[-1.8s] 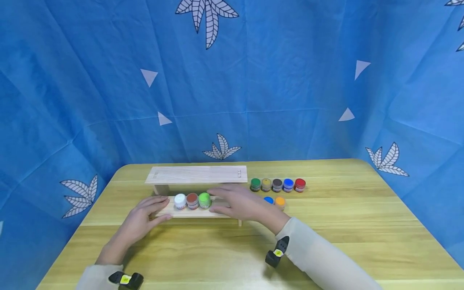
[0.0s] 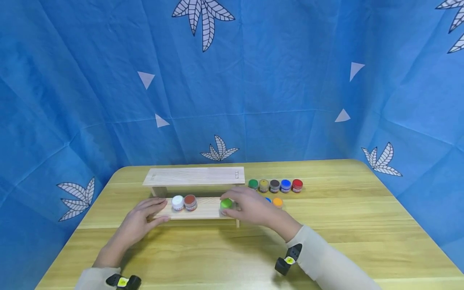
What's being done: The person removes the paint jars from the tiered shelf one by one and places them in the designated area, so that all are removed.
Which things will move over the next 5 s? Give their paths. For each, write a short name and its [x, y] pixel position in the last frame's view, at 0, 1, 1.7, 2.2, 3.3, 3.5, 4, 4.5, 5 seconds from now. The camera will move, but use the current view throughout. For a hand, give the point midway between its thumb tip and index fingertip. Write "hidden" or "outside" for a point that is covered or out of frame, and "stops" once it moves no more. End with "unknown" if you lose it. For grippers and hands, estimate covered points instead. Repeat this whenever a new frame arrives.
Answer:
light green paint jar: [226, 206] [259, 202] [278, 199] [287, 198] [289, 205] stops
right hand: [223, 205] [256, 201] [275, 196] [284, 195] [286, 203] [286, 201] [274, 200] [251, 201] [224, 200]

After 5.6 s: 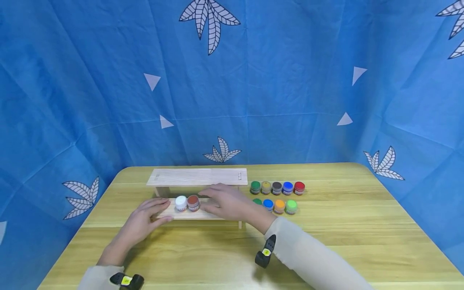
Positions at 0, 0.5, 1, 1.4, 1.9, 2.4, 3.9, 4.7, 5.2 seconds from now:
brown paint jar: [194, 203] [193, 203] [194, 203] [196, 208] [205, 208] [217, 207] [259, 203] [285, 198] [297, 194]
right hand: [203, 200] [191, 203] [193, 204] [194, 208] [202, 209] [213, 207] [256, 203] [280, 196] [292, 192]

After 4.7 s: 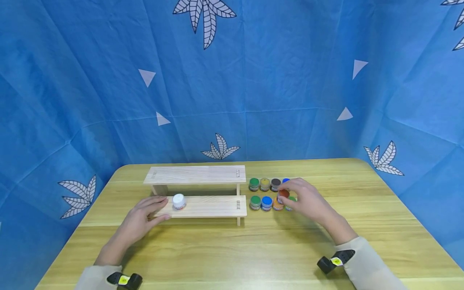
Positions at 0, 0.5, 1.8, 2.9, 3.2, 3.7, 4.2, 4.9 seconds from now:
brown paint jar: [283, 196] [296, 192] [303, 203] stops
right hand: [279, 194] [291, 190] [298, 201] [259, 201] [237, 202] [210, 198] [189, 197] [178, 201]

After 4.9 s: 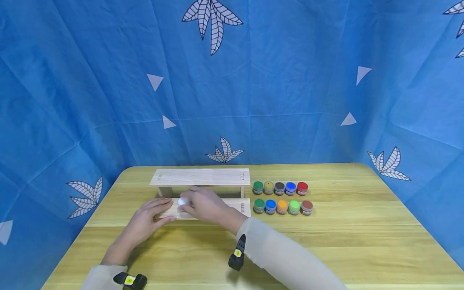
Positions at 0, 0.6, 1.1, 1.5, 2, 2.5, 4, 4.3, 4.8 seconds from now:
white paint jar: [183, 204] [192, 206] [208, 201] [224, 201] [244, 201] [264, 199] [315, 203] [320, 201] [320, 205]
right hand: [183, 202] [191, 204] [208, 199] [223, 199] [243, 197] [262, 197] [314, 199] [320, 197] [320, 202]

